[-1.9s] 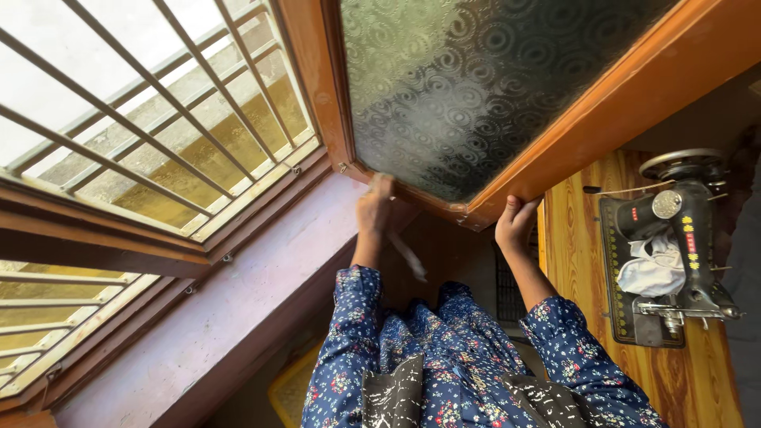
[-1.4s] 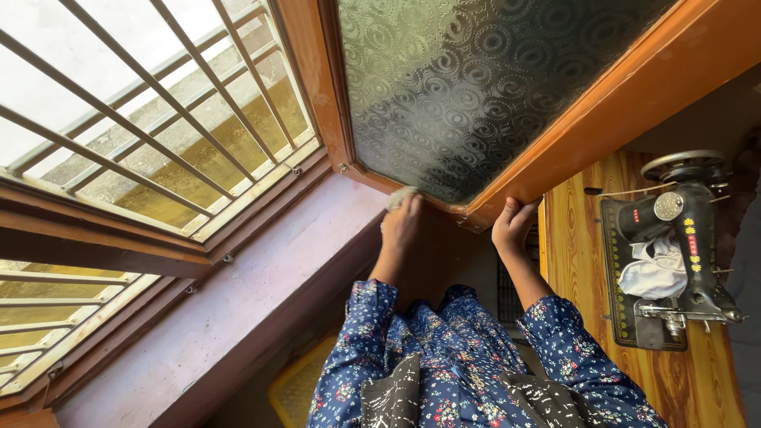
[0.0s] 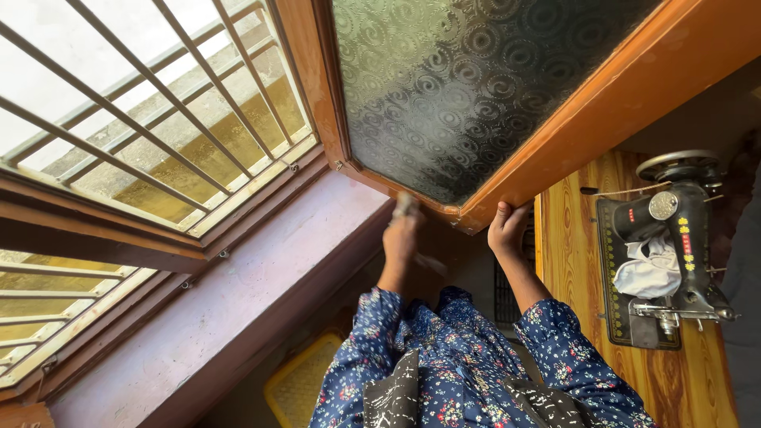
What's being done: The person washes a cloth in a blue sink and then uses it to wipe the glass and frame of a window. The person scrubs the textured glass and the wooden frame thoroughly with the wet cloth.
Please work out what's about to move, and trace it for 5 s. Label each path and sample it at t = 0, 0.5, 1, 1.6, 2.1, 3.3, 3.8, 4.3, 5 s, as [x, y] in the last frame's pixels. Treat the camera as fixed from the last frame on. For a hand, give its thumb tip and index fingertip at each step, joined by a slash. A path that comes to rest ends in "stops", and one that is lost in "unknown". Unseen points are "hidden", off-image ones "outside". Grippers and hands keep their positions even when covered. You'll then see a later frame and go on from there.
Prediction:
beige cleaning cloth: [405, 207] [378, 189] [393, 198] [455, 215] [445, 193] [381, 171] outside [464, 181] [391, 52]
wooden window sash with textured glass: [482, 89] [482, 85] [478, 88] [479, 90] [479, 82] [480, 64] stops
left hand: [408, 221]/[410, 198] [397, 195]/[379, 176] [420, 195]/[401, 182] [459, 223]/[455, 209] [481, 218]/[469, 189] [405, 161]/[377, 150] [549, 34]/outside [500, 208]/[500, 176] outside
right hand: [500, 204]/[522, 183] [500, 203]/[529, 183] [501, 203]/[523, 184] [504, 200]/[528, 183] [503, 201]/[517, 185] [500, 204]/[510, 190] [501, 207]/[513, 182] [506, 196]/[514, 178] [502, 208]/[503, 189]

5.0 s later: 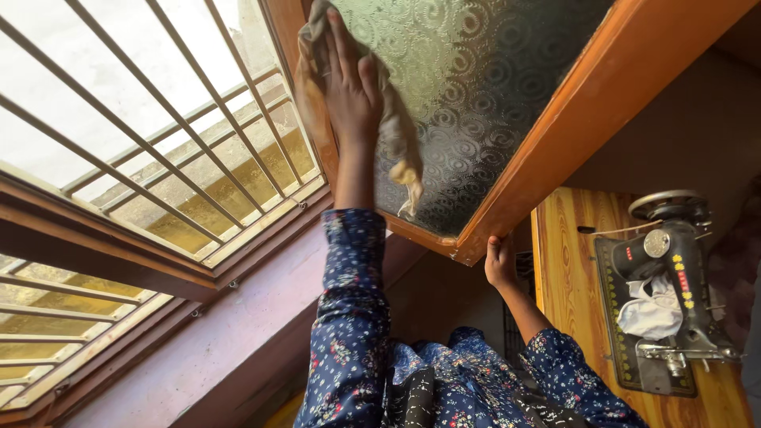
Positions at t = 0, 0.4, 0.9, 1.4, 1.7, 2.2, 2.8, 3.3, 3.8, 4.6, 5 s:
beige cleaning cloth: [383, 101] [375, 197] [449, 264] [504, 261] [505, 272] [407, 341] [385, 316] [371, 321] [359, 306] [339, 257] [336, 226]
wooden window sash with textured glass: [464, 109] [447, 127] [446, 136] [431, 133] [406, 140] [258, 168] [202, 202] [208, 178] [204, 150] [192, 135] [195, 132]
left hand: [377, 59]/[358, 26] [378, 181]/[350, 169] [482, 267]/[453, 250] [541, 311]/[550, 272] [529, 315]/[536, 287] [408, 345]/[412, 332] [242, 328]/[211, 329] [180, 291]/[147, 282] [168, 273]/[164, 273] [168, 266]/[162, 272] [226, 301]/[208, 306]
right hand: [492, 238]/[493, 221] [487, 246]/[490, 231] [489, 244]/[489, 229] [550, 291]/[548, 250] [526, 287]/[508, 262] [409, 312]/[405, 326] [390, 293]/[384, 297] [371, 296]/[363, 296] [351, 300]/[346, 291] [336, 254]/[333, 249] [335, 218]/[333, 204]

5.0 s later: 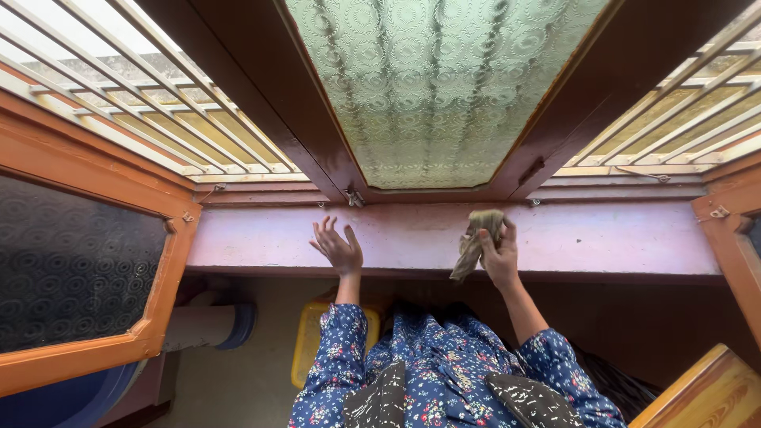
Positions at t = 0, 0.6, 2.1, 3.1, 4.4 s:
beige cleaning cloth: [478, 238] [469, 197] [392, 199] [376, 201] [511, 47]
left hand: [347, 224]/[333, 216] [371, 234]/[343, 218] [377, 237]/[354, 221] stops
right hand: [484, 232]/[493, 216] [462, 212]/[470, 192] [392, 212]/[400, 190] [371, 214]/[385, 186] [443, 98]/[509, 54]

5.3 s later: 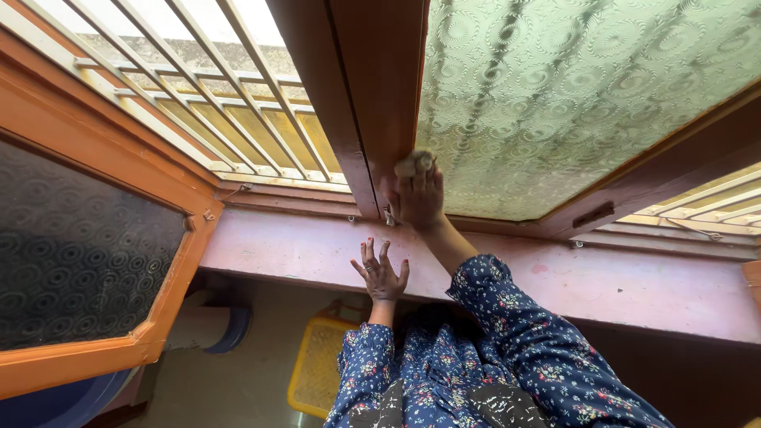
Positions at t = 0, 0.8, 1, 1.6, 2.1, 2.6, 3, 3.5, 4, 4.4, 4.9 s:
beige cleaning cloth: [416, 165] [549, 202] [553, 111] [363, 135] [379, 211] [456, 237] [399, 224] [428, 232] [577, 250] [492, 239] [497, 235]
right hand: [388, 189]/[404, 161] [521, 199]/[547, 179] [505, 132]/[524, 106] [377, 154]/[362, 134] [396, 218]/[377, 205] [467, 250]/[454, 235] [418, 239]/[402, 228] [449, 246]/[445, 240] [581, 264]/[583, 249] [502, 237]/[514, 233] [528, 225]/[529, 221]

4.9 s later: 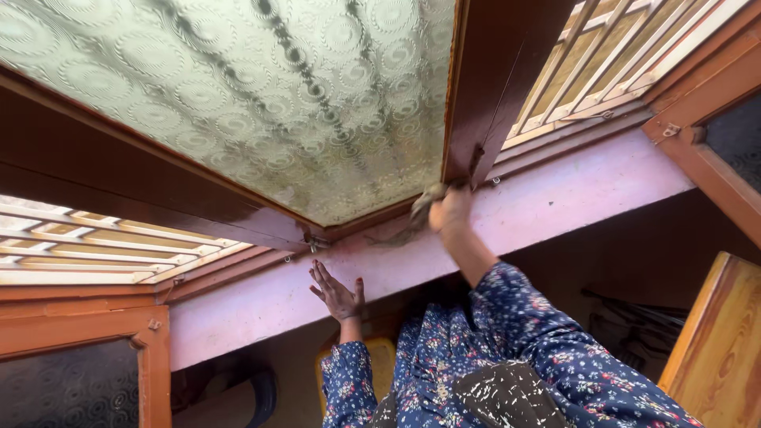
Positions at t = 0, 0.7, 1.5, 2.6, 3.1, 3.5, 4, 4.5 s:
beige cleaning cloth: [423, 208] [372, 223] [421, 196] [464, 129] [468, 174] [502, 137] [484, 140] [467, 178]
right hand: [445, 186]/[445, 182] [385, 207]/[378, 210] [442, 180]/[440, 163] [431, 151]/[445, 128] [452, 207]/[445, 187] [468, 150]/[482, 133] [459, 154]/[477, 132] [475, 203]/[466, 187]

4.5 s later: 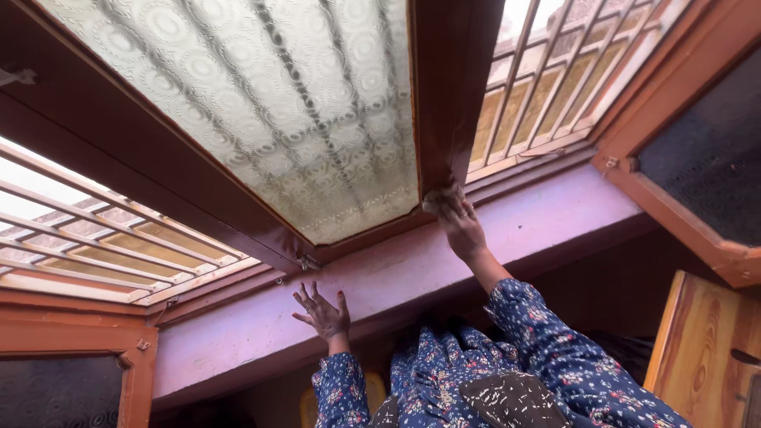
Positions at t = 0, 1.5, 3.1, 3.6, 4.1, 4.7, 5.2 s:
beige cleaning cloth: [441, 200] [468, 7] outside outside [321, 203] [236, 50] [364, 206]
left hand: [340, 289]/[311, 280] [271, 206]/[229, 194] [274, 208]/[230, 195] [273, 213]/[223, 205] [260, 212]/[223, 205] [256, 210]/[214, 204] [261, 211]/[214, 206]
right hand: [449, 221]/[440, 208] [436, 37]/[442, 22] outside [50, 73]/[2, 22] [333, 212]/[315, 210] [249, 108]/[234, 76] [375, 206]/[364, 198]

